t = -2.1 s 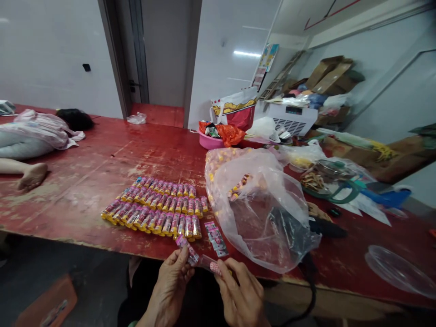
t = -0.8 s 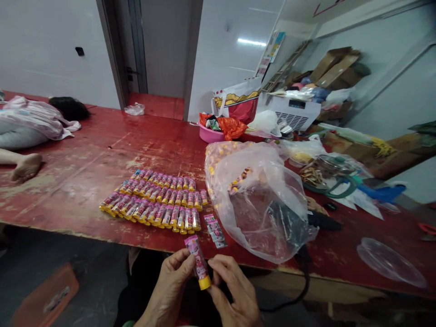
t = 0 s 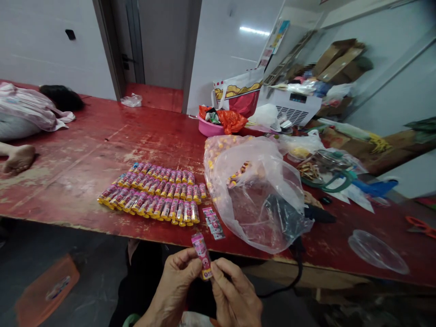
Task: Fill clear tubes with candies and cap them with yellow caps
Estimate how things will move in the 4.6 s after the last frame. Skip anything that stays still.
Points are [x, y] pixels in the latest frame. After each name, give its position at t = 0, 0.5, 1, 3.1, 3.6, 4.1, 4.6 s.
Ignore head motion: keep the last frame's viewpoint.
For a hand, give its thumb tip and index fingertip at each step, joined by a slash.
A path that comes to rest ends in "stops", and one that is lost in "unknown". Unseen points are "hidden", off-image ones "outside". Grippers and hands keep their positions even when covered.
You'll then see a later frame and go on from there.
pink printed plastic wrapper: hidden hidden hidden [211, 220] [211, 219] [212, 220] [184, 244]
left hand: [203, 259]/[206, 254] [207, 264]/[208, 254] [207, 259]/[213, 243] unknown
right hand: [218, 279]/[211, 266] [218, 275]/[212, 263] [217, 253]/[216, 238] [230, 179]/[232, 187] [221, 225]/[216, 230] [222, 242]/[213, 233] [240, 194]/[233, 200]

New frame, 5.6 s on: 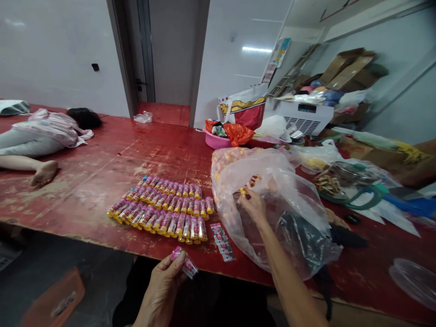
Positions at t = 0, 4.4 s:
pink printed plastic wrapper: [184, 263] [212, 260]
clear candy tube with yellow cap: [244, 193] [265, 318]
left hand: [185, 253]/[186, 251] [221, 264]/[215, 258]
right hand: [238, 191]/[240, 192] outside/[270, 316]

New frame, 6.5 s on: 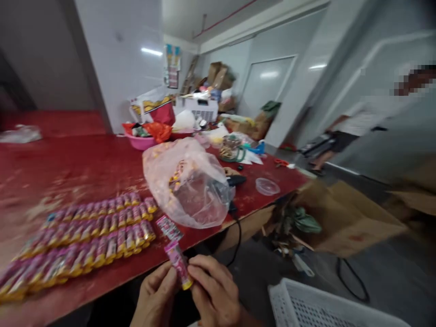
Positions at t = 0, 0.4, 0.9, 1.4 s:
left hand: [177, 269]/[177, 264] [178, 271]/[181, 261] [179, 270]/[184, 263] [181, 270]/[186, 265]

